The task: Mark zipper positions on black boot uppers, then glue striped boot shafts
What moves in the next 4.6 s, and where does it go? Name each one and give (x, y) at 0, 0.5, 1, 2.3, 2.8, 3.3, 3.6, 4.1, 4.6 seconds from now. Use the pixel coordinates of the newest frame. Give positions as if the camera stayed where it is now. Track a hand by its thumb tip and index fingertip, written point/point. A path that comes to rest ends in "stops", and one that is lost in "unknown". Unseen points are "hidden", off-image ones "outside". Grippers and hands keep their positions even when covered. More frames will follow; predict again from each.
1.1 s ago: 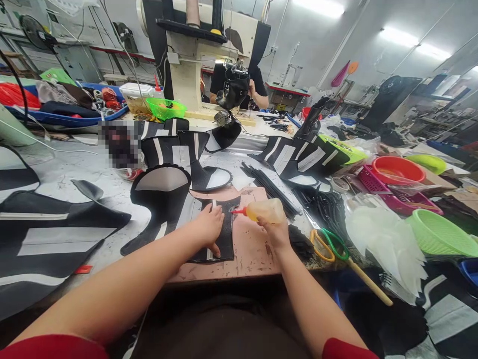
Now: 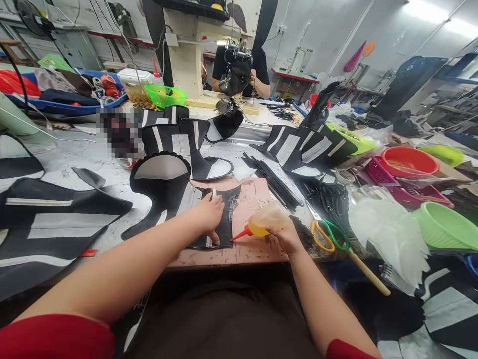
glue squeeze bottle with red nozzle: (266, 221) (271, 225) (270, 226) (368, 207) (332, 207) (312, 204) stops
black boot upper with white stripes: (180, 198) (180, 199) (180, 200) (178, 202) (234, 173) (299, 140) (345, 117) (306, 150) (313, 158)
left hand: (216, 243)/(225, 207) (217, 245)/(226, 208) (217, 245)/(226, 208) (215, 230)/(222, 208) unknown
right hand: (265, 224)/(265, 215) (270, 232)/(271, 220) (268, 235)/(271, 222) (350, 205)/(371, 198) (328, 201)/(331, 210) (363, 210)/(358, 213) (393, 227)/(382, 229) (389, 234)/(380, 236) (390, 231)/(386, 226)

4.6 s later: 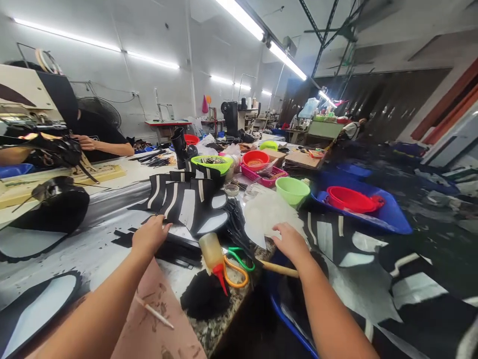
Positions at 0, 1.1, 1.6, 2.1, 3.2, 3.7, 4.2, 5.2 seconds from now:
left hand: (169, 223)/(164, 221) outside/(276, 301) unknown
right hand: (277, 236)/(274, 231) outside (283, 247)/(276, 246) (261, 231)/(257, 236) unknown

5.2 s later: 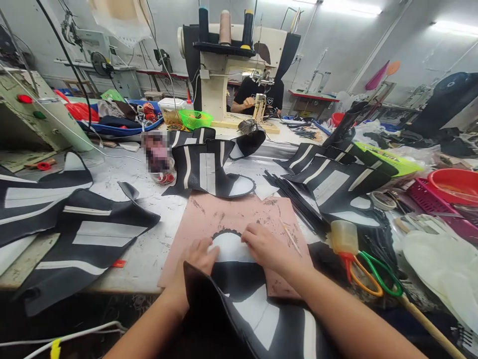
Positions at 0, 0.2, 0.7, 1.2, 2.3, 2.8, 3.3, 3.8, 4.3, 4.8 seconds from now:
glue squeeze bottle with red nozzle: (344, 241) (344, 241) (344, 241) (344, 241) (350, 241) (363, 243) (404, 249) (335, 226) (284, 199) (288, 202)
black boot upper with white stripes: (246, 304) (249, 304) (249, 277) (236, 261) (213, 231) (208, 235) (208, 231) (205, 228) stops
white toe reinforcement piece: (232, 247) (221, 242) (234, 230) (247, 288) (225, 265) (216, 284) (216, 279) (212, 272) stops
left hand: (217, 260)/(218, 255) (213, 275)/(217, 266) (222, 251)/(213, 249) (163, 187)/(156, 179) (247, 261)/(246, 234) (244, 263)/(245, 236) (240, 262)/(245, 229) (237, 263)/(245, 225) (232, 266)/(245, 224) (232, 266)/(245, 225)
right hand: (245, 246)/(236, 245) (226, 273)/(210, 253) (230, 241)/(226, 243) (273, 288)/(260, 274) (347, 229)/(354, 232) (362, 232)/(361, 239) (405, 249)/(401, 238) (340, 234)/(333, 224) (280, 205)/(282, 200) (287, 204)/(287, 198)

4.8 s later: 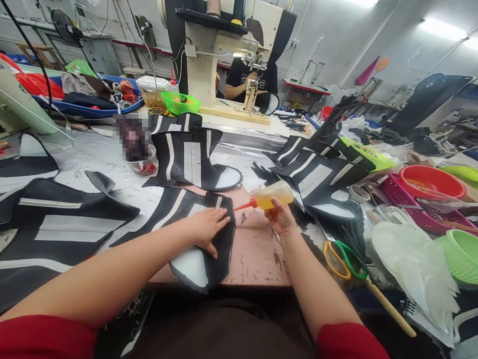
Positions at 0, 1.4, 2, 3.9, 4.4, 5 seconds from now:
glue squeeze bottle with red nozzle: (273, 196) (262, 191) (264, 196) hidden hidden (267, 207)
right hand: (271, 199)/(272, 192) (255, 193)/(272, 192) (257, 197)/(271, 195) unknown

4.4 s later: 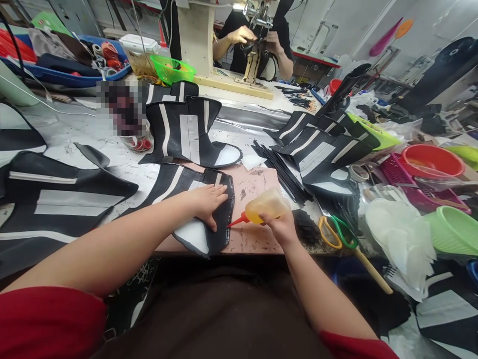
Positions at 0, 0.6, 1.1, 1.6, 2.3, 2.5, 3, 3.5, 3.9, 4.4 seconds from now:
glue squeeze bottle with red nozzle: hidden (265, 181) (292, 218) (373, 238) (336, 220) (306, 204) (271, 188) (272, 192) (270, 184) (273, 188)
black boot upper with white stripes: (190, 194) (189, 195) (189, 197) (204, 212) (183, 186) (186, 190) stops
white toe reinforcement piece: (193, 236) (191, 236) (194, 240) (156, 186) (144, 156) (153, 156) stops
left hand: (213, 232)/(226, 196) (212, 231)/(225, 196) (215, 227)/(212, 201) (200, 218)/(203, 226) (229, 219)/(227, 193) (224, 233)/(228, 203) stops

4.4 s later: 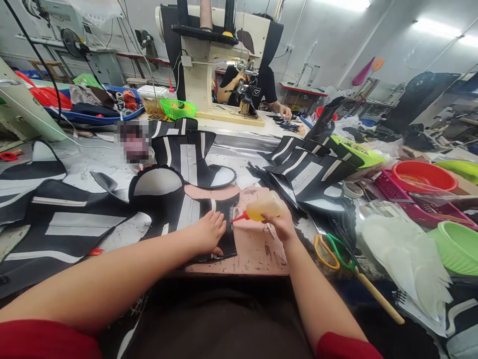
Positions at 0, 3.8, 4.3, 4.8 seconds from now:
glue squeeze bottle with red nozzle: (264, 207) hidden (321, 222) (321, 222)
right hand: (260, 213)/(268, 202) outside outside/(418, 357) unknown

